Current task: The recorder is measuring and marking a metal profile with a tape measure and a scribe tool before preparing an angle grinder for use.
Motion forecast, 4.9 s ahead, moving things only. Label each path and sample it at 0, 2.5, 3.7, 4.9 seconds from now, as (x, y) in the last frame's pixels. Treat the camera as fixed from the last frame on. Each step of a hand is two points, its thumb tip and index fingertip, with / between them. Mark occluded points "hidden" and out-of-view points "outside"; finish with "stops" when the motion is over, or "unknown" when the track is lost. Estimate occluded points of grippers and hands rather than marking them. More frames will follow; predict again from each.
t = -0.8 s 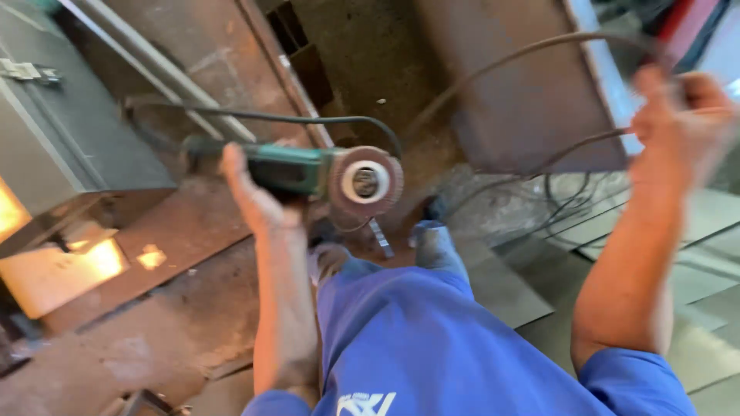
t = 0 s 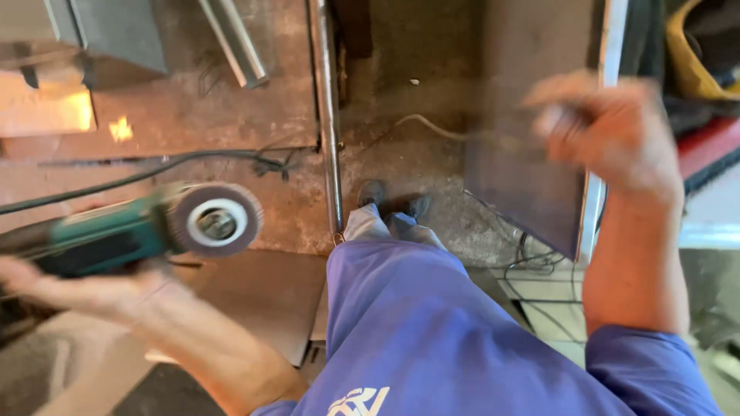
teal angle grinder: (121, 235) outside outside outside
black grinder power cord: (451, 134) outside outside outside
left hand: (0, 264)/(49, 223) outside outside outside
right hand: (547, 125)/(530, 106) outside outside outside

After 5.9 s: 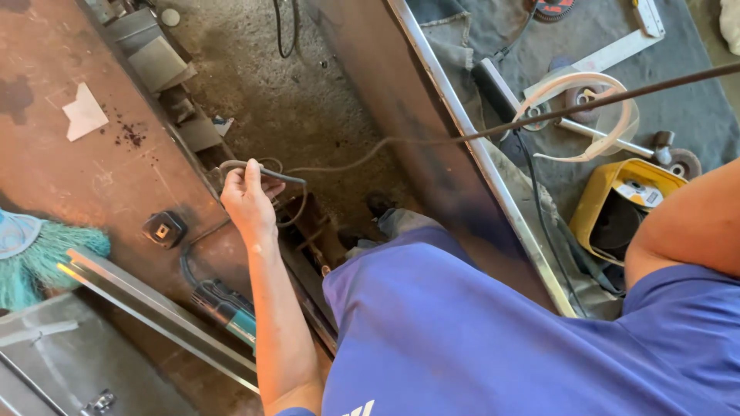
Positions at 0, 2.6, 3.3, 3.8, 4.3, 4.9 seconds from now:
black grinder power cord: (387, 141) hidden (553, 168) (554, 183) (563, 160) (393, 172)
white power strip: (497, 91) (500, 107) (498, 109) (498, 108) (514, 85) (453, 126)
left hand: (251, 163)/(259, 173) (494, 70)/(471, 77) (485, 90)/(477, 84) (488, 89)/(478, 84) (511, 81)/(495, 60) (331, 270)/(323, 270)

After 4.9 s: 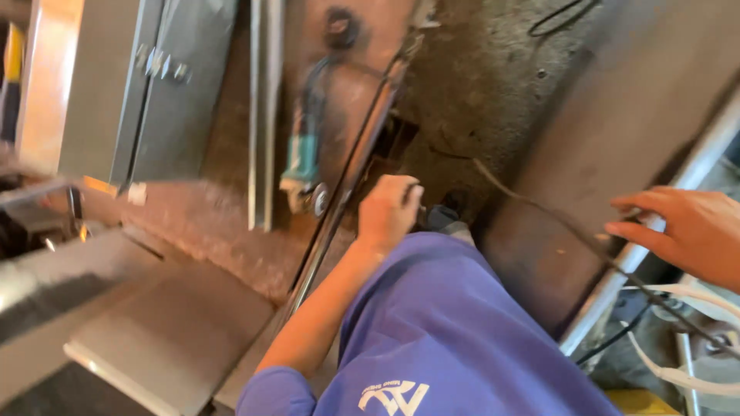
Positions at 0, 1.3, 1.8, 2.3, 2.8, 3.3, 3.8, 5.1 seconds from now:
teal angle grinder: (303, 156) (293, 179) (299, 202) (288, 245) (231, 260) (228, 228) (109, 268) hidden
left hand: (423, 193)/(418, 185) (268, 254)/(277, 245) (262, 213)/(274, 205) (276, 258)/(284, 248) (233, 329)/(239, 323) (178, 368)/(179, 367) (146, 279)/(149, 277) (183, 242)/(183, 245)
right hand: (610, 228)/(618, 204) (324, 189)/(310, 168) (312, 229)/(297, 193) (306, 261)/(287, 230) (250, 263)/(251, 239) (243, 230)/(260, 206) (108, 267)/(109, 260) (195, 233)/(197, 232)

